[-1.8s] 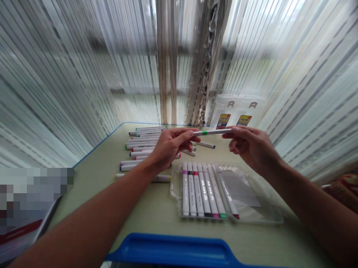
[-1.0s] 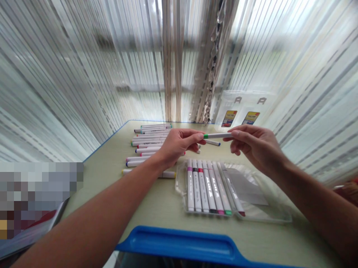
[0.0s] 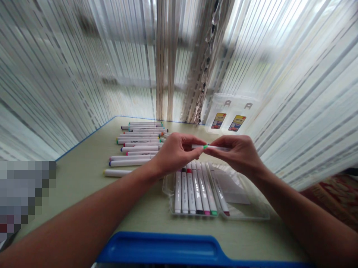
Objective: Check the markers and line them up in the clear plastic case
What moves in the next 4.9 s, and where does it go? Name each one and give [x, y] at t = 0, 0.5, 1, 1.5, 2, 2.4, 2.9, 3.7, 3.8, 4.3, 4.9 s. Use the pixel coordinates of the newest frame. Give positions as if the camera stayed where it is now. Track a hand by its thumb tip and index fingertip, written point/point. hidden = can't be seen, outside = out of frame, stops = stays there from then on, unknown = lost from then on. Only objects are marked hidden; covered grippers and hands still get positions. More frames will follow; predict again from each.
white marker with green band: [213, 148] [211, 144] [200, 137] [201, 135] [206, 132] [213, 131] [215, 132] [208, 135] [208, 135] [209, 142] [215, 147]
left hand: [207, 152]/[207, 147] [201, 143]/[203, 141] [190, 134]/[192, 132] [188, 132]/[190, 131] [188, 130]/[192, 130] [194, 133]/[199, 128] [200, 138]/[204, 132] [195, 137]/[194, 135] [196, 137]/[193, 136] [203, 146]/[196, 144] [207, 149]/[208, 150]
right hand: [203, 151]/[208, 151] [206, 146]/[207, 146] [212, 140]/[208, 138] [219, 135]/[212, 133] [224, 128]/[218, 130] [227, 126]/[221, 128] [226, 127]/[222, 130] [222, 132]/[221, 133] [221, 133]/[219, 133] [209, 145]/[209, 142] [204, 152]/[208, 150]

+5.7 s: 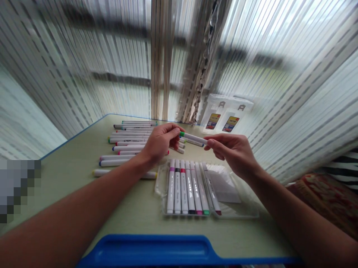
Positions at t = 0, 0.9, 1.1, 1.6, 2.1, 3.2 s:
white marker with green band: [194, 138] [201, 132] [204, 130] [207, 132] [204, 134] [206, 149]
left hand: [181, 132]/[184, 134] [184, 130]/[187, 131] [185, 131]/[190, 130] [190, 133]/[195, 128] [190, 135]/[192, 136] [201, 153]/[199, 150]
right hand: [206, 143]/[202, 139] [215, 132]/[212, 131] [218, 130]/[214, 131] [218, 129]/[214, 131] [215, 131]/[215, 133] [197, 151]/[201, 152]

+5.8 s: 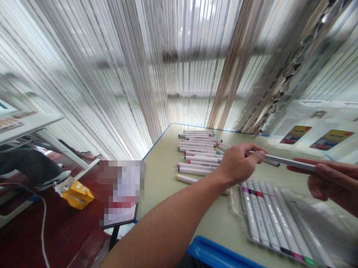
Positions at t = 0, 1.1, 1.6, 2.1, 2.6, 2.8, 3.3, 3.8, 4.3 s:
white marker with green band: [286, 162] [300, 153] [300, 155] [293, 156] [285, 159] [284, 162] [299, 177] [294, 172] [284, 161]
left hand: [266, 153]/[269, 155] [277, 157]/[278, 149] [278, 160]/[279, 151] [269, 155]/[268, 153] [270, 157]/[259, 156] [275, 161]/[261, 158] [294, 178]/[285, 175] [279, 166]/[280, 167] [262, 153]/[264, 156]
right hand: [309, 167]/[296, 167] [323, 151]/[309, 152] [321, 152]/[308, 153] [322, 156]/[311, 159] [308, 164]/[296, 161] [300, 169]/[291, 165] [287, 177]/[283, 178] [290, 175]/[282, 173] [306, 165]/[289, 162]

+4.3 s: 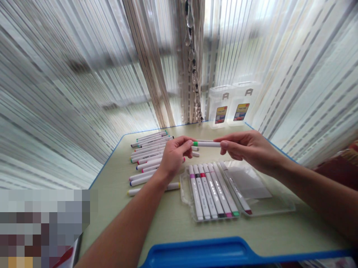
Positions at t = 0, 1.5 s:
right hand: [219, 144]/[213, 144] [224, 132]/[218, 134]

